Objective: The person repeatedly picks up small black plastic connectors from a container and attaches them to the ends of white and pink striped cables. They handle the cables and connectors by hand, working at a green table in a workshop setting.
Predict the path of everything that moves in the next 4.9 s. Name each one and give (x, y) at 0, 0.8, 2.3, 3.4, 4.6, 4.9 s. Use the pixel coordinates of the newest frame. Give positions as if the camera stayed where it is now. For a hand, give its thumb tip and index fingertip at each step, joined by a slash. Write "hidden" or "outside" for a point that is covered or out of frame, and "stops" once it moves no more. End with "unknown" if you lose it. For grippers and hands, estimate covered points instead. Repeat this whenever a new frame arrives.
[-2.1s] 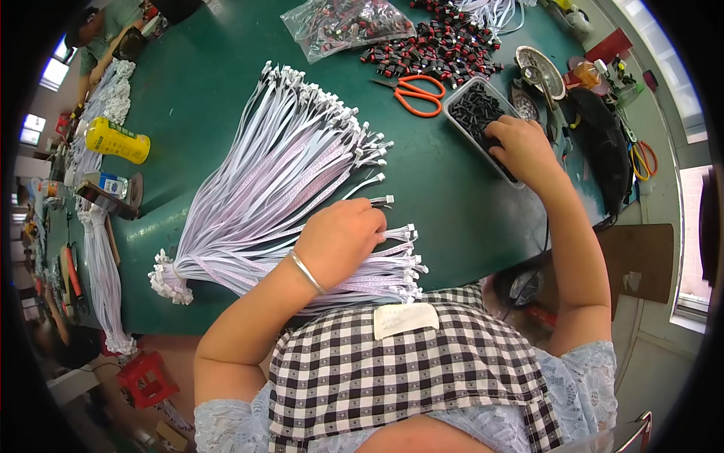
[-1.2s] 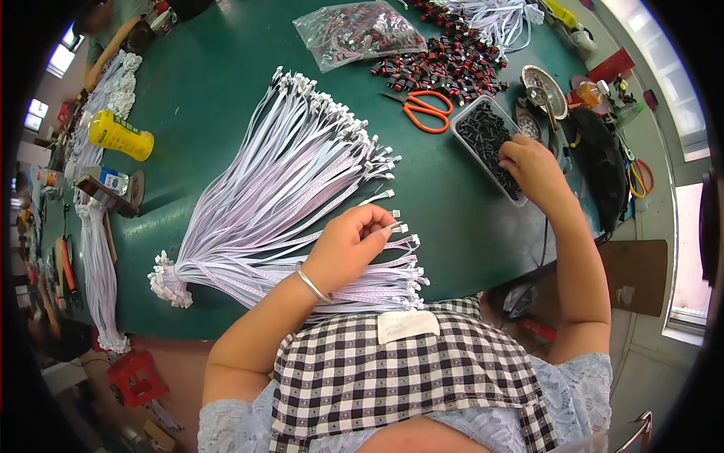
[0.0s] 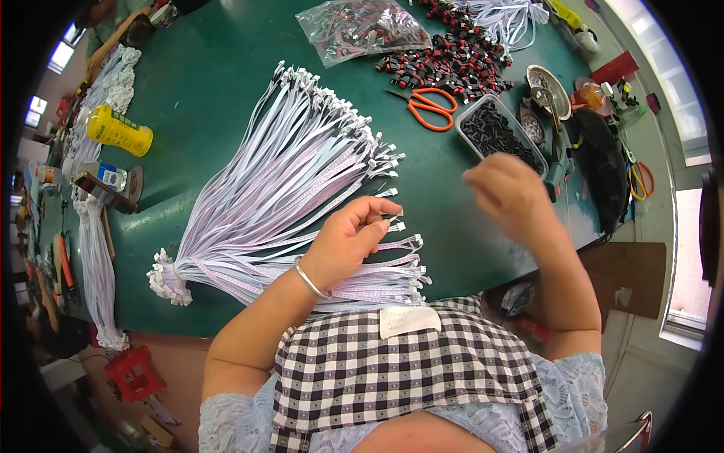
white and pink striped cable: (387, 220) (400, 232) (399, 238) stops
small black connector: (466, 181) hidden (410, 235) (406, 234) stops
left hand: (386, 227)/(397, 214) (397, 237)/(391, 231) (395, 243)/(395, 239) stops
right hand: (479, 191)/(474, 177) (403, 244)/(397, 230) (419, 232)/(413, 227) (416, 233)/(411, 223) (414, 236)/(408, 217) (413, 239)/(406, 220)

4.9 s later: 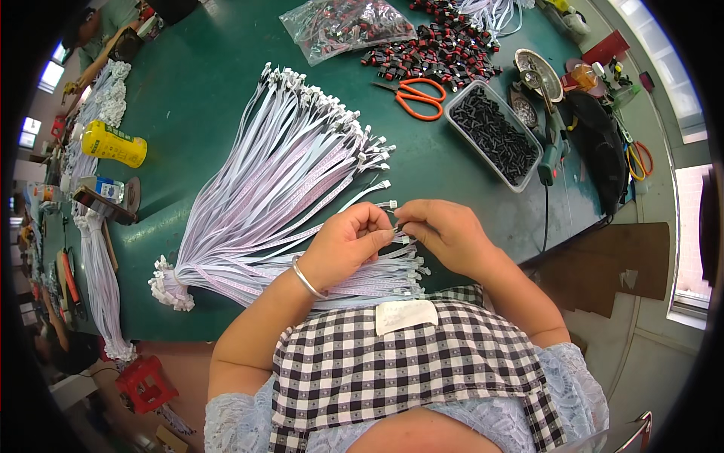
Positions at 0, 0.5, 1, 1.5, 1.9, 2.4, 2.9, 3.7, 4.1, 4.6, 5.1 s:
white and pink striped cable: (393, 230) (385, 236) (383, 203) (392, 208) (392, 208) hidden hidden hidden hidden hidden hidden
white and pink striped cable: hidden hidden hidden hidden (396, 230) (403, 231) (386, 216) (381, 217) (383, 220) (385, 220) (399, 230)
small black connector: hidden hidden hidden hidden hidden hidden (437, 216) (403, 218) (400, 224) (399, 226) hidden
left hand: (391, 237)/(387, 232) (378, 248)/(385, 218) (374, 211)/(376, 180) (382, 242)/(389, 233) (389, 241)/(391, 228) (394, 237)/(394, 229) (393, 231)/(393, 225) (388, 231)/(388, 227) (391, 231)/(390, 229) (393, 236)/(392, 232) (383, 243)/(386, 214)
right hand: (407, 230)/(399, 212) (403, 237)/(391, 219) (404, 202)/(393, 180) (499, 153)/(496, 145) (502, 143)/(500, 138) (476, 183)/(471, 175) (446, 213)/(441, 208) (412, 221)/(407, 213) (411, 226)/(405, 219) (411, 226)/(403, 220) (403, 235)/(398, 204)

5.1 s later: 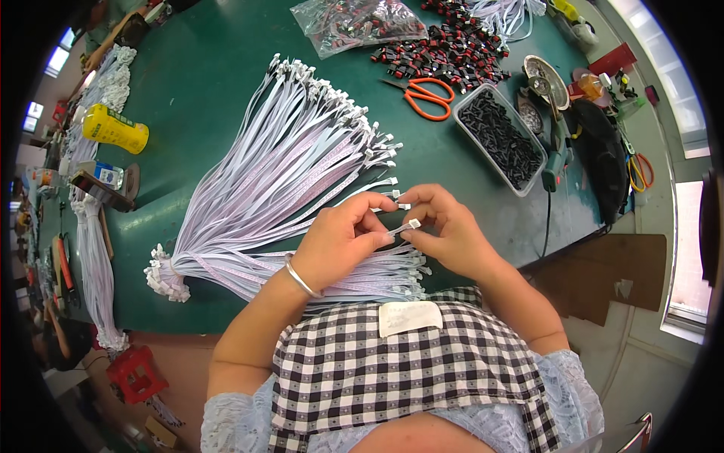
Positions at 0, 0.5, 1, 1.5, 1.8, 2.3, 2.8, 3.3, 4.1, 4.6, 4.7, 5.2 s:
white and pink striped cable: (402, 228) (393, 195) hidden hidden hidden hidden hidden hidden hidden hidden hidden hidden
white and pink striped cable: hidden hidden (411, 237) (415, 235) (416, 219) (430, 223) (409, 241) (412, 239) (386, 193) (374, 169) (372, 161) (371, 160)
left hand: (385, 240)/(390, 212) (380, 211)/(379, 202) (399, 240)/(392, 232) (409, 277)/(398, 267) (407, 263)/(398, 251) (416, 237)/(412, 227) (400, 246)/(398, 239) (400, 245)/(400, 238) (383, 204)/(390, 196) (376, 180)/(381, 174) (373, 170)/(380, 163) (369, 165)/(375, 167)
right hand: (406, 233)/(402, 202) (436, 223)/(434, 205) (419, 249)/(420, 238) (435, 238)/(434, 229) (426, 224)/(434, 221) (425, 228)/(427, 227) (418, 247)/(413, 241) (414, 246)/(411, 234) (481, 103)/(479, 97) (477, 83)/(476, 79) (480, 77)/(481, 73) (440, 164)/(437, 157)

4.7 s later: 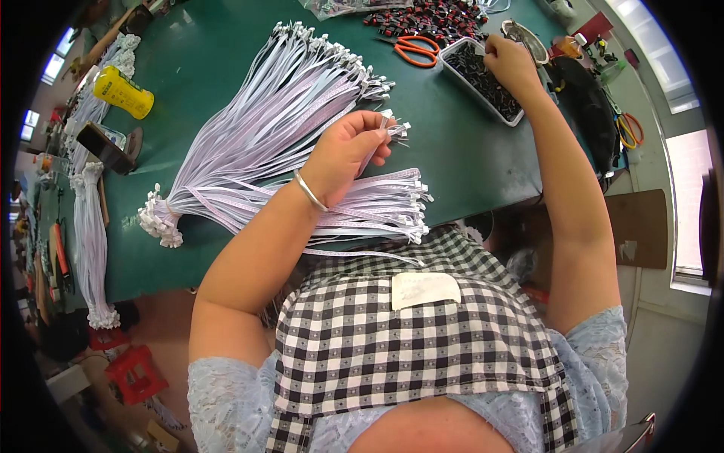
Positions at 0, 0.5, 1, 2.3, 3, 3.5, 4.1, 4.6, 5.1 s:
white and pink striped cable: (384, 122) (383, 120) (405, 167) (399, 184) (399, 181) (402, 183) (405, 183) (419, 178) (387, 142)
small black connector: hidden hidden (413, 149) (423, 189) (419, 188) (418, 190) (414, 190) hidden hidden
left hand: (385, 130)/(392, 125) (381, 124)/(387, 127) (408, 175)/(408, 176) (403, 197)/(403, 192) (404, 195)/(403, 188) (404, 196)/(403, 189) (407, 200)/(406, 189) (399, 188)/(407, 149) (370, 155)/(384, 125)
right hand: (490, 54)/(491, 50) (452, 133)/(449, 126) (420, 150)/(415, 142) (430, 194)/(429, 186) (425, 195)/(427, 187) (423, 198)/(426, 190) (421, 196)/(423, 188) (421, 186)/(412, 140) (413, 153)/(406, 129)

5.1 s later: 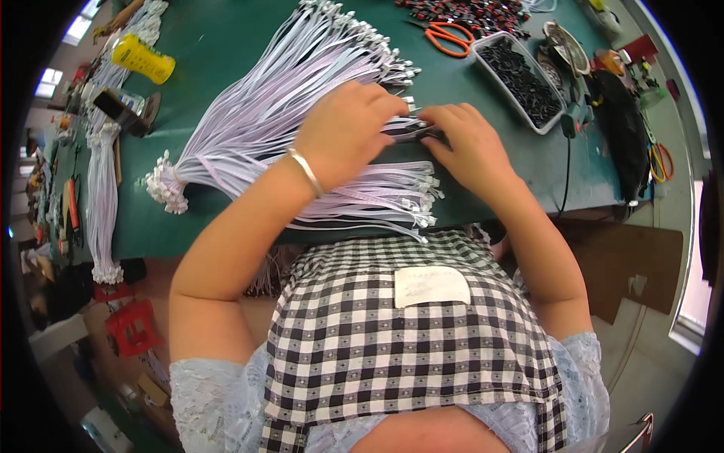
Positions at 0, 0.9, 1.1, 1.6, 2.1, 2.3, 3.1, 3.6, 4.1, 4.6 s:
bundle of white and pink cables: (288, 122) (291, 107) (289, 97) (288, 108) (301, 107) (303, 107) stops
white and pink striped cable: hidden hidden hidden (377, 118) (397, 128) (404, 132) (429, 142) (444, 140) (444, 141) (428, 160)
left hand: (386, 138)/(402, 108) (323, 114)/(330, 74) (318, 100)/(320, 62) (314, 103)/(319, 62) (366, 142)/(379, 123) (376, 150)/(387, 130) (424, 147)/(420, 142) (439, 145)/(433, 147) (446, 145)/(451, 141) (429, 172)/(428, 157)
right hand: (431, 141)/(425, 117) (388, 140)/(371, 114) (383, 117)/(365, 94) (418, 224)/(409, 192) (431, 266)/(406, 257) (427, 249)/(412, 222) (461, 134)/(451, 121) (521, 104)/(524, 103) (529, 118)/(531, 117) (542, 130)/(538, 125)

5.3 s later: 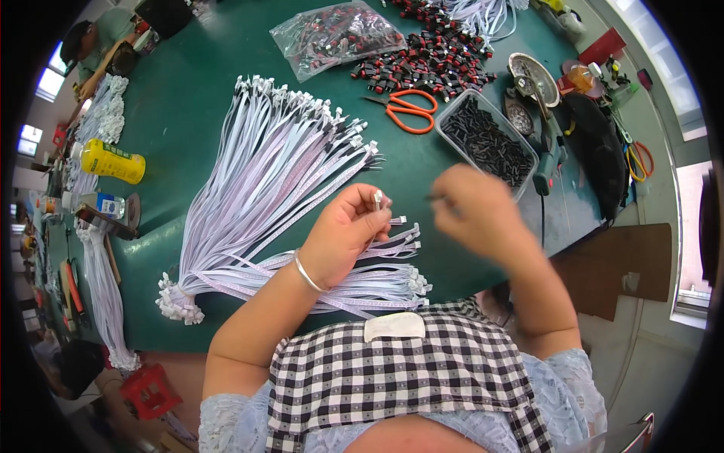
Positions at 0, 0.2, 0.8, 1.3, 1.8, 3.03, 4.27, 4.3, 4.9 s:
white and pink striped cable: (379, 204) (383, 208) (382, 184) (381, 186) (381, 187) (392, 199) (385, 160) stops
white and pink striped cable: hidden hidden hidden hidden hidden hidden (391, 205) (390, 205) (373, 193)
small black connector: (431, 198) (402, 217) (411, 186) (404, 183) (401, 185) hidden hidden hidden hidden
left hand: (386, 217)/(385, 204) (393, 217)/(391, 208) (384, 194)/(390, 188) (384, 198)/(388, 191) unknown
right hand: (442, 205)/(442, 196) (406, 224)/(408, 216) (415, 189)/(414, 181) (413, 184)/(406, 173) (408, 186)/(403, 174) (408, 204)/(402, 180) (485, 146)/(485, 133) (484, 145)/(483, 132) (434, 189)/(430, 183)

